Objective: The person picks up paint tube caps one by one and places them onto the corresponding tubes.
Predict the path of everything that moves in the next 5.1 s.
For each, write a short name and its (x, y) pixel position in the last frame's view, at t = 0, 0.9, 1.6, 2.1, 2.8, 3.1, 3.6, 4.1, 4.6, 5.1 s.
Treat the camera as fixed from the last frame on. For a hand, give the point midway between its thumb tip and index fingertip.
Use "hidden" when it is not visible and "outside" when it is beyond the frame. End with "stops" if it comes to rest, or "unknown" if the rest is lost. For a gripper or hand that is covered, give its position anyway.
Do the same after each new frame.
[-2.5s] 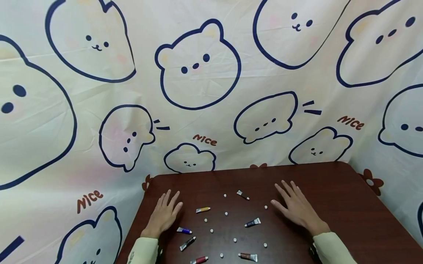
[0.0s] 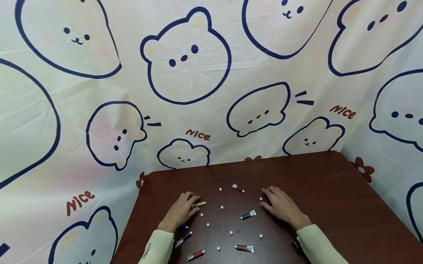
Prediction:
yellow paint tube: (199, 205) (201, 204) (201, 204) (203, 202) (210, 204) (212, 205) (217, 206) (221, 207) (224, 208) (228, 210)
small white cap: (261, 199) (260, 199) hidden hidden hidden (251, 202) (249, 204) (248, 204) (247, 206) (246, 208)
left hand: (195, 204) (195, 205) (195, 205) (197, 204) (204, 206) (206, 206) (210, 208) (215, 209) (217, 211) (222, 212)
right hand: (258, 197) (255, 200) (256, 198) (255, 198) (249, 202) (246, 204) (244, 206) (242, 206) (241, 208) (240, 211)

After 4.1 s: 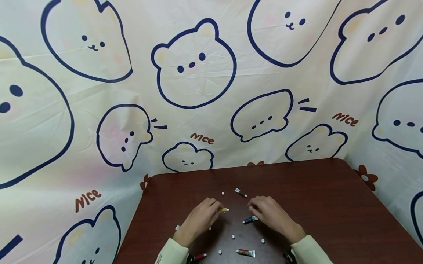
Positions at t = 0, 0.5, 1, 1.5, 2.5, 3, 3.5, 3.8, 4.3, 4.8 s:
yellow paint tube: (224, 210) (227, 211) (230, 213) (234, 215) stops
small white cap: (251, 208) (250, 209) (248, 212) (246, 213) (242, 216) stops
left hand: (218, 211) (220, 213) (224, 215) (228, 216) (231, 218) stops
right hand: (245, 209) (244, 211) (242, 214) (240, 216) (237, 218) stops

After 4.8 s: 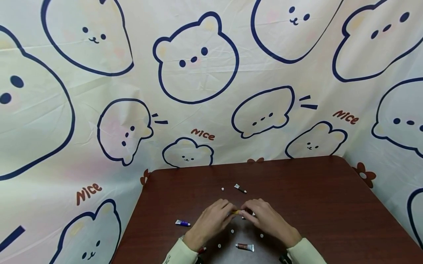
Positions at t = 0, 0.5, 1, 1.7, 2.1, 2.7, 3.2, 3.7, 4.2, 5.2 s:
yellow paint tube: (237, 212) (238, 212) (238, 213) (239, 213) (239, 213) (241, 213) (242, 214) (243, 213) (245, 211) (259, 205)
small white cap: (241, 212) (243, 212) (243, 212) (244, 213) (244, 213) (245, 213) (247, 213) (248, 213) (250, 211) (263, 205)
left hand: (232, 214) (232, 215) (233, 215) (233, 216) (234, 216) (235, 215) (236, 216) (237, 215) (239, 213) (253, 207)
right hand: (235, 212) (238, 213) (237, 214) (238, 214) (238, 215) (241, 215) (241, 215) (243, 218) (248, 225) (257, 230)

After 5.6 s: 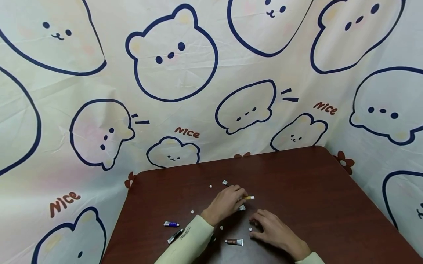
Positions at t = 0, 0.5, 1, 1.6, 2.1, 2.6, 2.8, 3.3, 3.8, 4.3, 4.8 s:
yellow paint tube: (249, 198) (253, 193) (256, 190) (258, 190) (260, 192) (263, 189) stops
small white cap: (252, 197) (257, 193) (260, 190) (262, 190) (265, 191) (267, 189) (267, 188) stops
small white cap: (251, 230) (251, 230) (251, 230) (252, 229) (258, 229) (265, 225) (269, 221) (279, 212) (287, 206) (292, 205) (294, 203)
left hand: (242, 200) (246, 196) (250, 193) (252, 192) (254, 193) (256, 190) (257, 189) (259, 188) (258, 188) (250, 193) (234, 194)
right hand: (245, 229) (245, 231) (244, 231) (246, 230) (253, 231) (259, 224) (263, 221) (273, 213) (280, 207) (286, 206) (287, 205)

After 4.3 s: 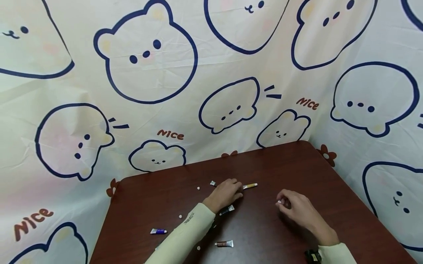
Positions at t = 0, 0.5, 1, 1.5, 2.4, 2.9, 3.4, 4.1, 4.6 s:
small white cap: (279, 202) (280, 201) (282, 198) (285, 196) (284, 196) (281, 197) (275, 201) (269, 204) (265, 205)
black paint tube: (215, 185) (215, 185) (215, 185) (218, 186) (229, 187) (239, 190) (245, 193) (250, 197) (253, 199)
left hand: (238, 193) (222, 195) (214, 189) (215, 187) (224, 186) (234, 190) (241, 193) (245, 197) (247, 200)
right hand: (273, 204) (274, 203) (275, 200) (278, 198) (278, 198) (275, 198) (270, 203) (264, 205) (261, 206)

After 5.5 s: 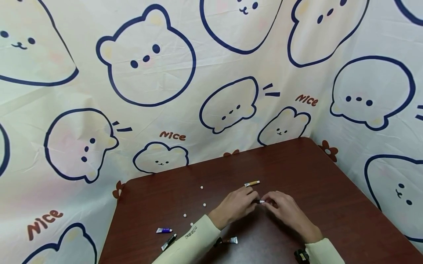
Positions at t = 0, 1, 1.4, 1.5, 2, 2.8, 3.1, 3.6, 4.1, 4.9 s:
small white cap: (262, 202) (262, 200) (262, 200) (262, 200) (262, 202) (264, 201) (265, 201) (266, 200) (270, 202) (270, 198)
black paint tube: (257, 201) (257, 200) (257, 200) (257, 200) (257, 201) (259, 201) (260, 200) (261, 201) (265, 202) (266, 199)
left hand: (253, 202) (253, 201) (254, 201) (254, 201) (254, 202) (255, 202) (256, 202) (258, 201) (261, 203) (262, 200)
right hand: (258, 203) (257, 202) (258, 202) (258, 202) (257, 204) (257, 202) (260, 202) (262, 201) (265, 203) (269, 197)

